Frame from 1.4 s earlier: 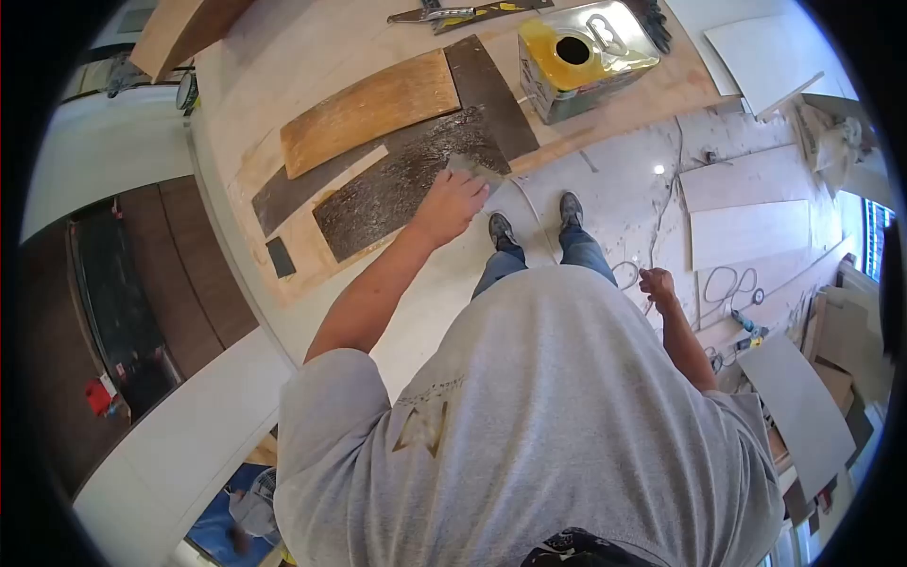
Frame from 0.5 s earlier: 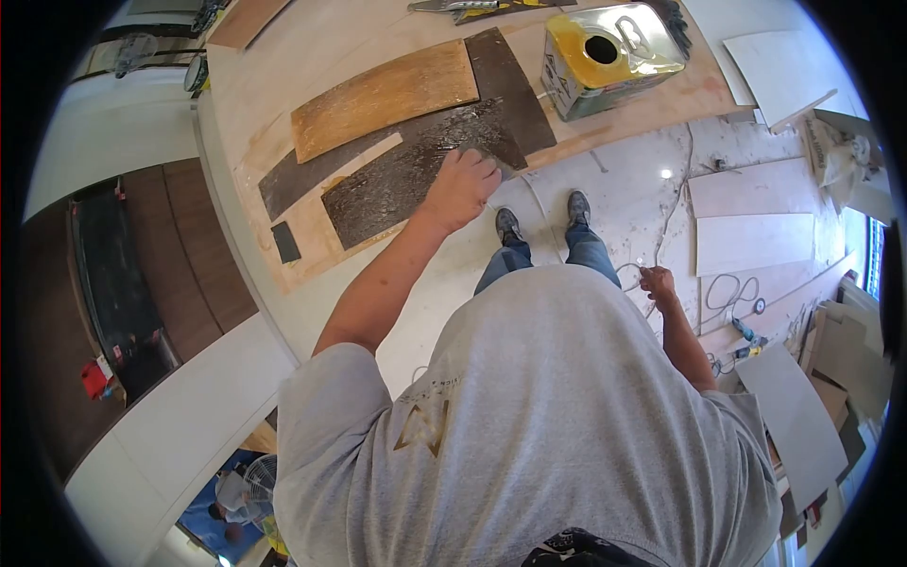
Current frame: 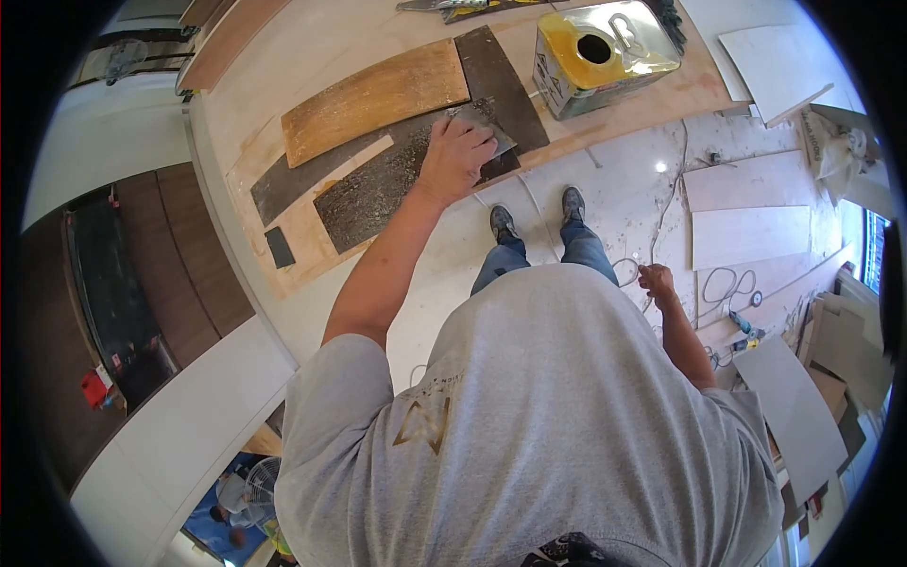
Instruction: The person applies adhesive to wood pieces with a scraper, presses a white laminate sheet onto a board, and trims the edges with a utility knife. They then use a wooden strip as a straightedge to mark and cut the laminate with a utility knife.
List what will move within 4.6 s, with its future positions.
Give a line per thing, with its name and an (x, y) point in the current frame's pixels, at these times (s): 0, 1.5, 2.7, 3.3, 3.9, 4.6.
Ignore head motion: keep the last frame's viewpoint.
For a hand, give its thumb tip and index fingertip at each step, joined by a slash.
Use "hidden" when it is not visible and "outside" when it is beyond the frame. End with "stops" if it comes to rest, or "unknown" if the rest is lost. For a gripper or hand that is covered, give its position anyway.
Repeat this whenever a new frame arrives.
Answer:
glue-stained scraper: (490, 133) (470, 158) (396, 192) (416, 171) (438, 148) (330, 220)
left hand: (481, 157)/(494, 145) (461, 173)/(461, 175) (383, 184)/(375, 189) (331, 214)/(330, 216) (432, 140)/(427, 137) (316, 219)/(313, 222)
right hand: (640, 266)/(641, 275) (634, 258)/(637, 267) (636, 242)/(641, 245) (634, 239)/(639, 242) (653, 252)/(659, 257) (640, 249)/(646, 254)

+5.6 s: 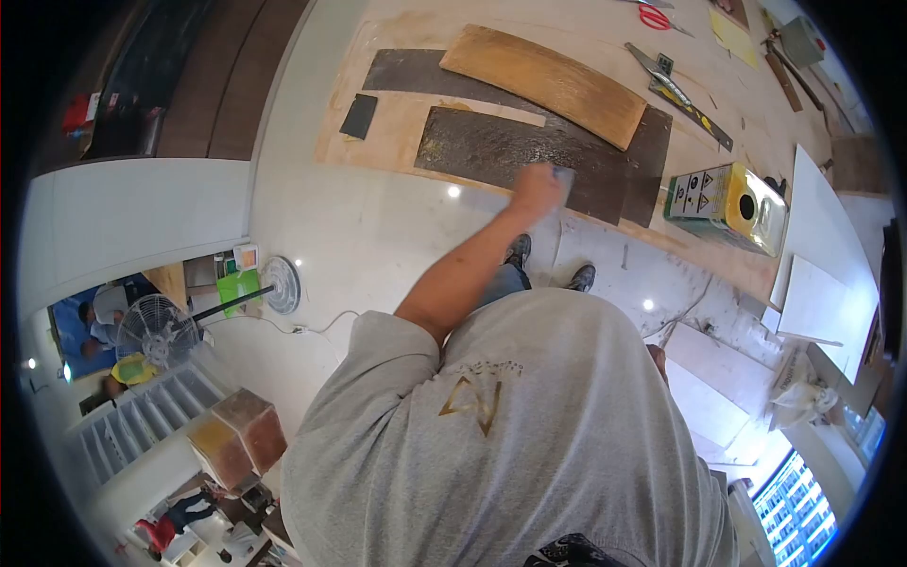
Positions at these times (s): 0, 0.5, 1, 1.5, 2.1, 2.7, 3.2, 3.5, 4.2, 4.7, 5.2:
glue-stained scraper: (560, 186) (488, 188) (417, 194) (408, 157) (413, 153) (408, 184) (310, 76) (329, 45) (272, 146) (333, 138) (310, 82)
rectangular dark laminate strip: (519, 156) (519, 156) (519, 156) (526, 159) (529, 161) (524, 164) (416, 89) (380, 79) (342, 87) stops
left hand: (559, 178)/(549, 178) (393, 143)/(391, 140) (398, 206)/(405, 201) (394, 145)/(397, 142) (401, 134)/(405, 139) (385, 187)/(400, 169) (285, 81)/(303, 64) (305, 45)/(322, 38) (252, 151)/(264, 139) (310, 134)/(326, 128) (309, 85)/(309, 90)
right hand: (634, 350)/(640, 350) (636, 345)/(641, 344) (633, 325)/(635, 328) (622, 202)/(631, 201) (624, 193)/(623, 201) (616, 205)/(601, 185) (455, 141)/(448, 139) (390, 142)/(387, 144) (321, 196)/(319, 207) (535, 92)/(557, 76) (581, 87)/(600, 79)

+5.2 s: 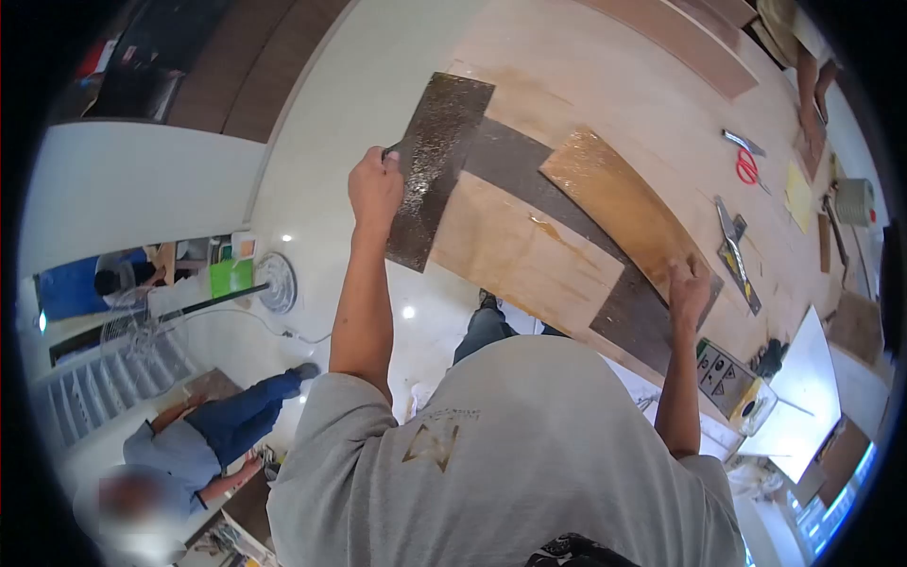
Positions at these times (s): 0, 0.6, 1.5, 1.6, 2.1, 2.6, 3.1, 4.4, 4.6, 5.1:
glue-stained scraper: (391, 153) (415, 143) (445, 132) (432, 162) (394, 301) (395, 259) (493, 208) (476, 298) (474, 301) (446, 299)
glue-coated wooden board: (628, 210) (628, 207) (628, 207) (628, 207) (628, 207) (628, 207) (628, 207) (507, 184) (496, 183) (500, 190)
small black sandpaper piece: hidden hidden hidden hidden (472, 160) (529, 196) (686, 326) hidden hidden hidden
left hand: (390, 159)/(387, 162) (426, 147)/(422, 145) (433, 142)/(441, 139) (426, 181)/(434, 176) (384, 309)/(388, 304) (373, 251)/(378, 246) (480, 185)/(485, 181) (448, 289)/(454, 284) (447, 293)/(454, 288) (413, 284)/(423, 279)
right hand: (673, 263)/(690, 255) (490, 173)/(472, 152) (493, 174)/(472, 152) (493, 173)/(472, 152) (488, 170)/(471, 151) (545, 203)/(540, 186) (706, 310)/(705, 307) (546, 88)/(559, 92) (518, 88)/(532, 91) (593, 350)/(598, 347)

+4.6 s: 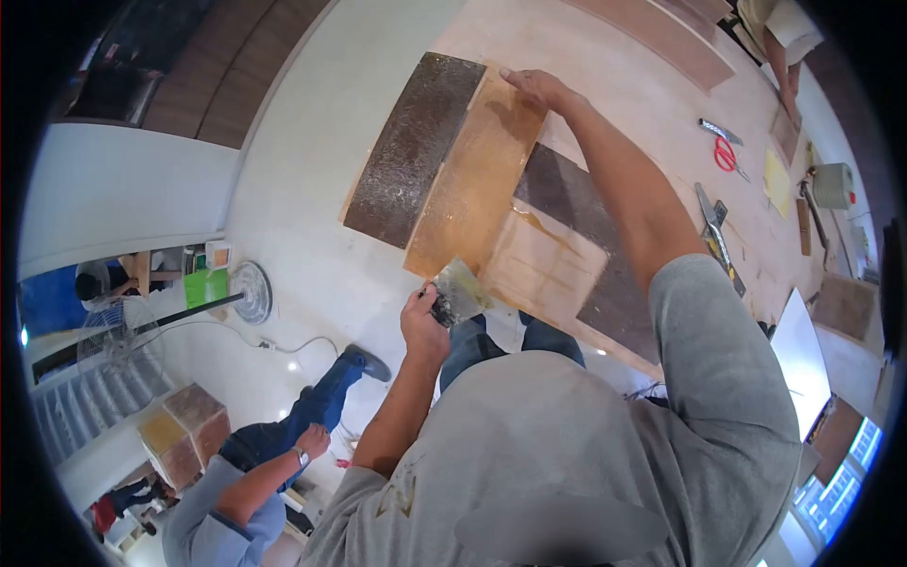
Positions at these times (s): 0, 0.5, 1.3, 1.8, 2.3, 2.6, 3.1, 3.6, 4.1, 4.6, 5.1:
glue-stained scraper: (458, 293) (429, 291) (569, 370) (595, 352) (618, 295) (615, 308) (630, 369) (641, 346) (614, 309) (598, 294) (600, 278)
L-shaped laminate offcut: (618, 276) (618, 276) (618, 276) (618, 276) (618, 276) (618, 276) (618, 276) (618, 276) (618, 276) (630, 271) (702, 312)
green and yellow adhesive can: (729, 366) (729, 366) (729, 366) (722, 363) (758, 357) (798, 310) (793, 285) stops
left hand: (430, 286)/(436, 281) (394, 276)/(404, 271) (559, 360)/(569, 345) (584, 340)/(591, 327) (608, 278)/(615, 270) (600, 299)/(604, 283) (616, 364)/(619, 358) (627, 341)/(631, 328) (601, 295)/(607, 289) (594, 274)/(593, 275) (589, 259)/(593, 256)
right hand: (499, 76)/(512, 81) (583, 340)/(588, 336) (711, 445)/(751, 442) (732, 415)/(774, 371) (776, 395)/(817, 349) (814, 342)/(848, 304) (812, 302)/(842, 287) (740, 379)/(750, 363) (711, 368)/(716, 356) (684, 327)/(681, 327) (755, 357)/(750, 348)

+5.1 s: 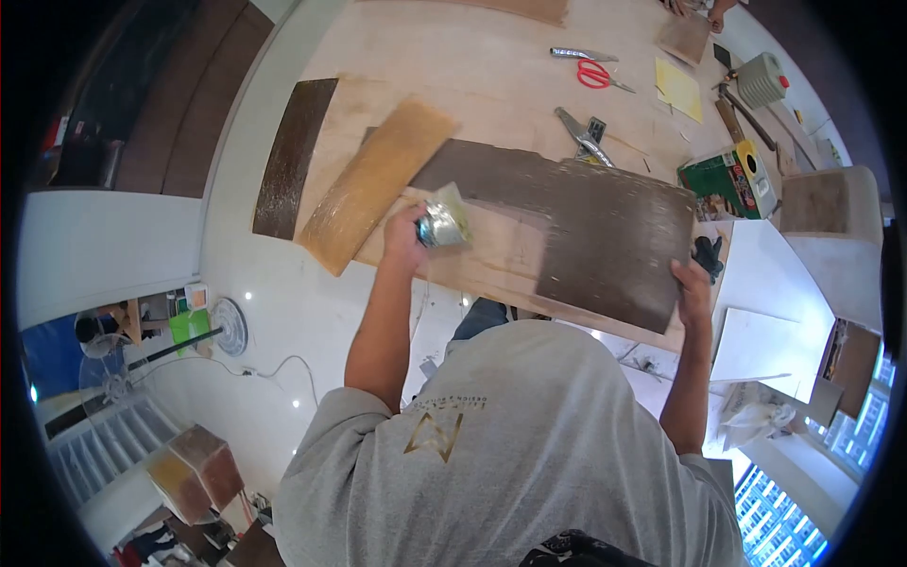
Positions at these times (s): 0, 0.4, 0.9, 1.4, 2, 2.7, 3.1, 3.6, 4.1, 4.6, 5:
glue-stained scraper: (444, 218) (473, 211) (435, 155) (485, 197) (520, 236) (448, 160) (614, 220) (626, 242) (635, 259) (643, 282) (655, 187)
glue-coated wooden board: (374, 183) (402, 191) (373, 175) (358, 169) stops
L-shaped laminate offcut: (598, 234) (636, 251) (657, 253) (698, 291) (654, 304) (675, 278) (662, 275) (662, 275) (633, 286) (623, 276) (613, 268)
left hand: (423, 202)/(431, 200) (452, 195)/(457, 191) (408, 148)/(408, 141) (459, 183)/(476, 178) (501, 219)/(510, 218) (417, 157)/(417, 149) (612, 192)/(604, 190) (664, 312)/(670, 307) (646, 235)/(649, 237) (650, 254)/(656, 264) (651, 168)/(660, 176)
right hand: (677, 263)/(669, 256) (698, 271)/(692, 261) (724, 292)/(719, 278) (757, 335)/(752, 322) (705, 343)/(702, 330) (720, 326)/(720, 303) (694, 290)/(694, 264) (699, 285)/(689, 283) (697, 297)/(682, 284) (683, 296)/(668, 285) (646, 306)/(640, 301)

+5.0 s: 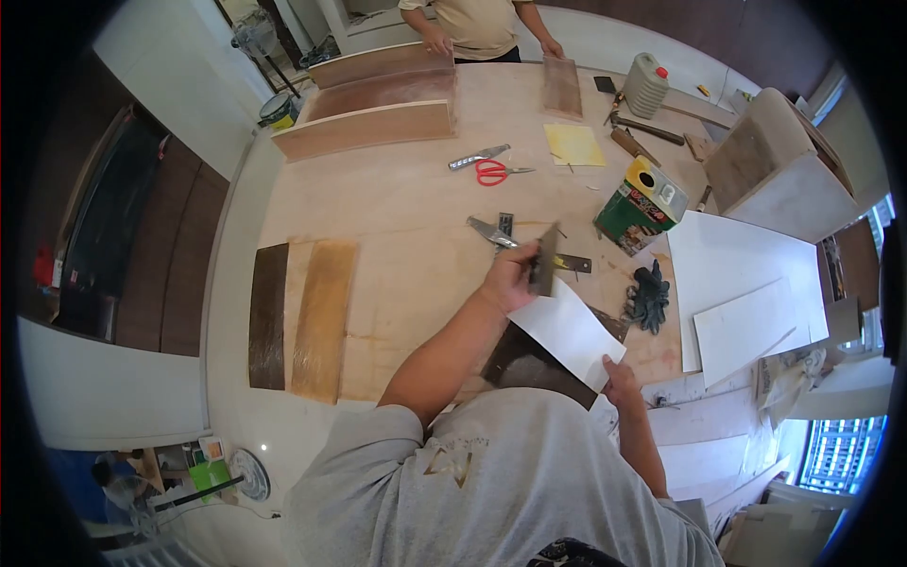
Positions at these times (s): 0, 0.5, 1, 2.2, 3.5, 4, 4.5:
glue-stained scraper: (544, 261) (548, 318) (448, 300) (461, 310) (634, 334) (645, 329) (720, 322)
L-shaped laminate offcut: (561, 337) (558, 349) (562, 332) (692, 368) (756, 386) (784, 325) (808, 284)
thin wooden strip: (760, 356) (760, 356) (760, 356) (760, 356) hidden hidden (785, 338)
left hand: (535, 246)/(545, 249) (540, 295)/(544, 301) (432, 293)/(444, 288) (443, 297)/(454, 296) (627, 316)/(634, 318) (640, 313)/(643, 312) (725, 307)/(717, 305)
right hand: (604, 356)/(599, 354) (604, 360)/(599, 357) (612, 352)/(610, 341) (739, 414)/(740, 404) (759, 432)/(759, 423) (792, 367)/(791, 362) (756, 359)/(748, 366)

